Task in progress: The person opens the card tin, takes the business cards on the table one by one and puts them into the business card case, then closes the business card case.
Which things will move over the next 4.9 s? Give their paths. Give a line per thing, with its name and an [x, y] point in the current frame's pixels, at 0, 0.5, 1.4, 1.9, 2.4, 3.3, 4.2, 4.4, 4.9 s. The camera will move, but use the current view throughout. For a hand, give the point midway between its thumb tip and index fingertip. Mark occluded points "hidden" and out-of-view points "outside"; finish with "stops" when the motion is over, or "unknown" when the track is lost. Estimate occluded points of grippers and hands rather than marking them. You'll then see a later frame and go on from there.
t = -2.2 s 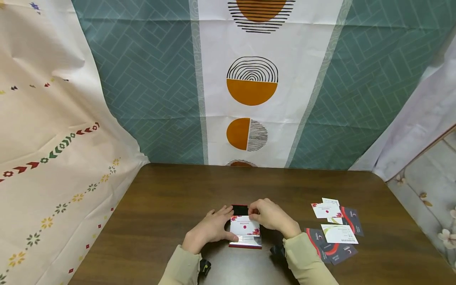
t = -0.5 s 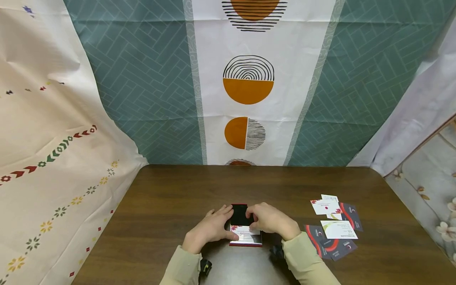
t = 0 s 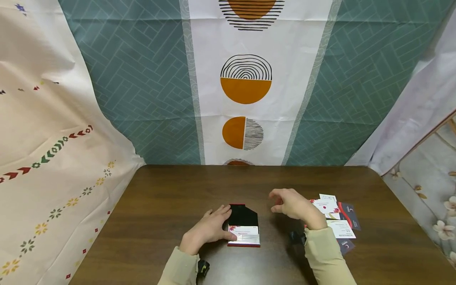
white business card with red flowers: [325, 207] [325, 207] [323, 207] [325, 206] [326, 206] [303, 191] [256, 205] [249, 210] [245, 216]
right hand: [269, 205] [315, 197] [324, 206] [326, 208] [329, 206] [304, 188] [256, 203] [249, 209] [244, 214]

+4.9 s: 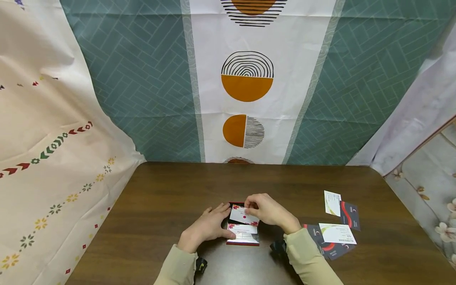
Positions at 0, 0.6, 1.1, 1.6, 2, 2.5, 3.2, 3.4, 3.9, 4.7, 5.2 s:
white business card with red flowers: [244, 215] [244, 221] [243, 227] stops
right hand: [244, 213] [242, 217] [241, 222] [244, 226] [244, 228] [244, 227] [246, 218] [256, 214] [291, 224] [338, 234] [346, 236]

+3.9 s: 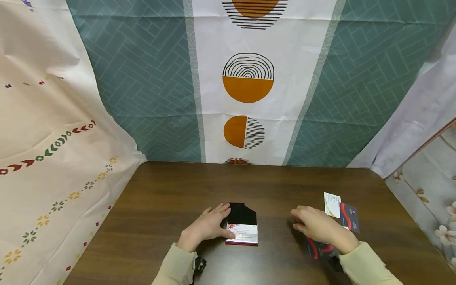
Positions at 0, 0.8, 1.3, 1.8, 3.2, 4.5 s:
white business card with yellow-green curve: [336, 235] [336, 235] [339, 236] [337, 239] [281, 223] [242, 220]
right hand: [290, 225] [337, 235] [346, 238] [350, 238] [290, 219] [250, 216]

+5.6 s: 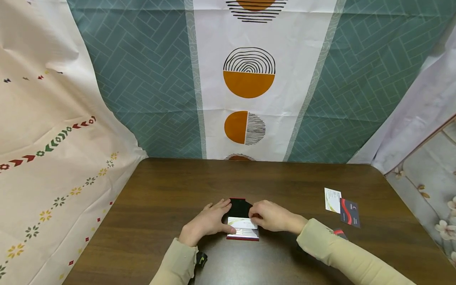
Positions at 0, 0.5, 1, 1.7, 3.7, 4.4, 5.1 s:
dark gray business card with red wave: [350, 212] [350, 212] [350, 212] [350, 212] hidden [346, 209] [340, 205]
right hand: [249, 222] [250, 225] [251, 221] [301, 206] unknown

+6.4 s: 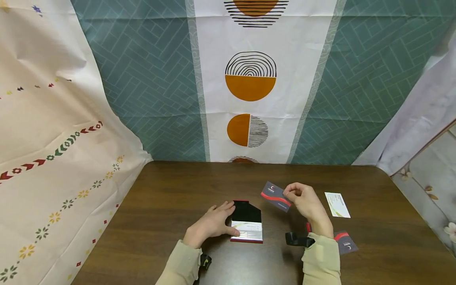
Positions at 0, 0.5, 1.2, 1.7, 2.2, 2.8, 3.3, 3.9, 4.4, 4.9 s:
dark gray business card with red wave: [277, 196] [257, 207] [246, 214] [246, 222] [245, 226] stops
right hand: [283, 194] [261, 203] [249, 210] [250, 217] [249, 221] [249, 224] [253, 211] [286, 184] [325, 187] [339, 204]

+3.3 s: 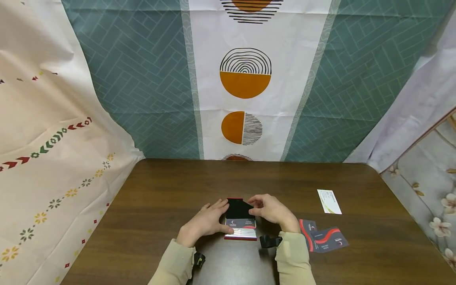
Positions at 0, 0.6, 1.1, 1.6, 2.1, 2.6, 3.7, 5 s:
white business card with yellow-green curve: [329, 201] [329, 201] [329, 201] [328, 200] [332, 201] [330, 200] [323, 198] [257, 197]
right hand: [247, 209] [280, 182] [318, 184] [332, 201] [331, 201] [332, 205] [329, 195] [259, 191]

